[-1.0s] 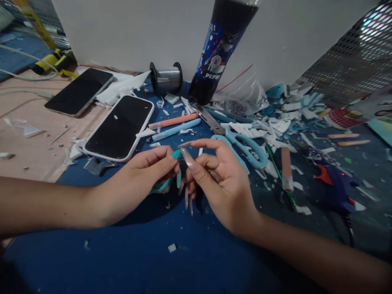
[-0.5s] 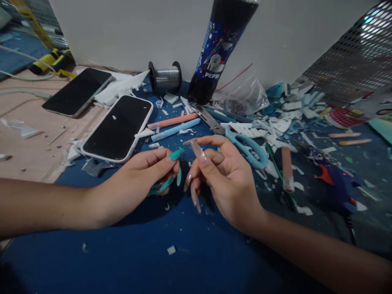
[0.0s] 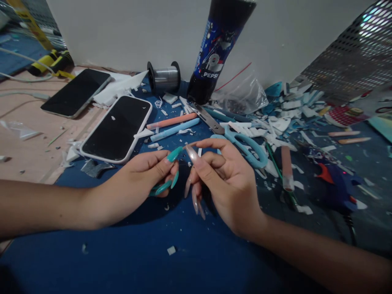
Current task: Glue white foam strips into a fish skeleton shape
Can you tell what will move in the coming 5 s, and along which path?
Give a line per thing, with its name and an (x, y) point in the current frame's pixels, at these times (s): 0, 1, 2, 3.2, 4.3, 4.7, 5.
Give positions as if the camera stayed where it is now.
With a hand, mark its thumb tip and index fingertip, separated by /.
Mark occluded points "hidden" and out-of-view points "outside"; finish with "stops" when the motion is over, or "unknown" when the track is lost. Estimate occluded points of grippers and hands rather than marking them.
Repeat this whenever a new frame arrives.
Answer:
left hand: (183, 158)/(172, 177) (181, 158)/(171, 175) (180, 158)/(172, 175) (178, 155)/(176, 176) (171, 151)/(165, 175) (176, 150)/(164, 179) (176, 157)/(165, 177)
right hand: (192, 155)/(196, 149) (193, 154)/(200, 149) (192, 154)/(199, 147) (184, 152)/(185, 149) (196, 145)/(197, 146) (198, 151)/(201, 147) (197, 155)/(204, 147)

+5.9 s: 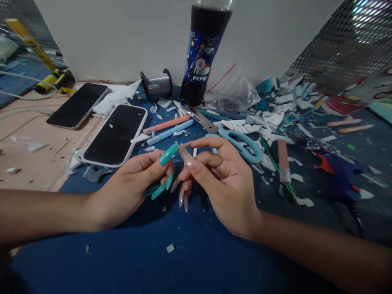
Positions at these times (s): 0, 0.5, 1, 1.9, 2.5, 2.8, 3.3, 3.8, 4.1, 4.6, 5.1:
thin clear thread with tiny beads: (178, 163) (176, 163) (176, 163) (175, 169) (179, 167) (177, 170) (173, 148) (182, 158) (184, 163) stops
left hand: (182, 157)/(163, 178) (184, 157)/(165, 176) (183, 157)/(166, 176) (177, 162)/(169, 181) (172, 165)/(162, 187) (172, 163)/(160, 187) (153, 119)/(147, 151) (171, 143)/(158, 166) (143, 149)/(135, 171) (127, 180)/(143, 180) (159, 153)/(151, 164)
right hand: (187, 156)/(194, 149) (184, 156)/(191, 149) (183, 155)/(190, 150) (177, 163)/(183, 154) (180, 155)/(181, 153) (174, 163)/(180, 150) (187, 153)/(179, 156) (188, 148)/(192, 177) (194, 144)/(199, 169) stops

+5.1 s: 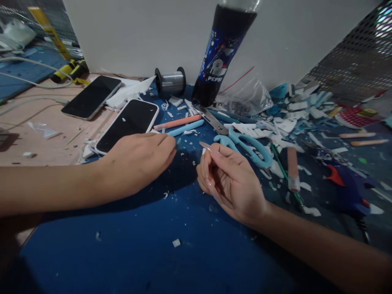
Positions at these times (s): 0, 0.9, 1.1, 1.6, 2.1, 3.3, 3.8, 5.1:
thin clear thread with tiny beads: (195, 162) (194, 160) (193, 161) (193, 161) (193, 160) (187, 159) stops
left hand: (170, 151)/(161, 160) (187, 151)/(174, 169) (187, 152)/(176, 167) (186, 150)/(175, 168) (191, 149)/(175, 168) (192, 145)/(170, 167) (184, 150)/(171, 170) (181, 150)/(167, 167)
right hand: (209, 143)/(212, 167) (210, 149)/(207, 172) (207, 150)/(204, 172) (204, 152)/(202, 174) (204, 152)/(202, 173) (194, 156)/(197, 181) (193, 152)/(196, 176) (195, 159)/(199, 184)

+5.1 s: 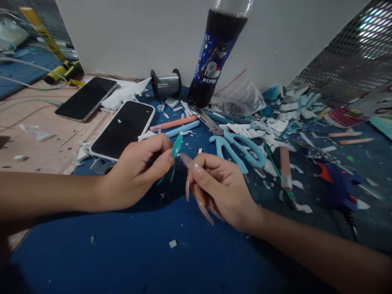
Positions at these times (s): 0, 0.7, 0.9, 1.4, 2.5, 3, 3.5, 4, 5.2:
thin clear thread with tiny beads: (181, 161) (206, 164) (206, 164) (204, 161) (191, 161) stops
left hand: (176, 150)/(162, 167) (189, 169)/(185, 164) (182, 170)/(181, 172) (183, 151)/(176, 162) (183, 152)/(176, 170) (186, 154)/(179, 171) stops
right hand: (189, 159)/(194, 183) (221, 154)/(210, 180) (221, 151)/(213, 179) (220, 147)/(214, 173) (206, 159)/(200, 184) (202, 159)/(199, 184) stops

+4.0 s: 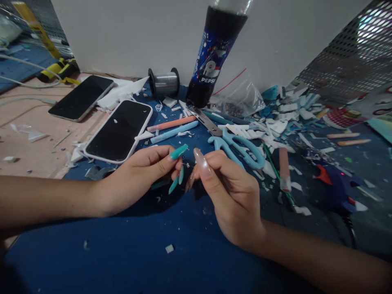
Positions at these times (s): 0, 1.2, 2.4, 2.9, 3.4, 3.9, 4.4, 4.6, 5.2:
thin clear thread with tiny beads: (188, 165) (188, 165) (188, 170) (192, 164) (196, 154) (200, 162) (188, 166) (192, 169) (192, 168)
left hand: (184, 155)/(176, 173) (184, 154)/(176, 172) (190, 162)/(177, 179) (175, 150)/(169, 174) unknown
right hand: (200, 163)/(198, 189) (200, 161)/(197, 188) (191, 164)/(195, 191) (195, 160)/(195, 194) (214, 151)/(206, 181) (218, 157)/(197, 179) (190, 166)/(195, 183) (204, 151)/(202, 174) (204, 149)/(205, 174)

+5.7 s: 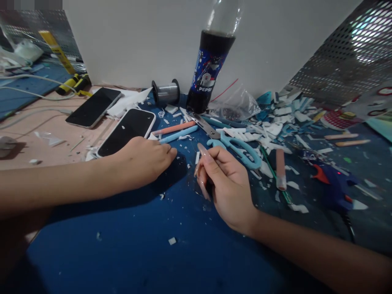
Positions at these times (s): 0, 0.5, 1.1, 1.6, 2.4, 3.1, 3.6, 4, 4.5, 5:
left hand: (159, 157)/(162, 160) (183, 150)/(171, 164) (180, 149)/(168, 160) (183, 150)/(168, 163) (186, 153)/(171, 165) (186, 154)/(170, 163) (183, 152)/(172, 162) (183, 153)/(173, 164) (184, 154)/(173, 165) (184, 155)/(171, 168)
right hand: (201, 149)/(205, 171) (204, 150)/(210, 178) (198, 153)/(209, 182) (196, 155)/(207, 183) (195, 154)/(205, 180) (202, 156)/(204, 175) (203, 162)/(197, 170) (205, 159)/(197, 168) (203, 159)/(198, 170) (199, 159)/(197, 174)

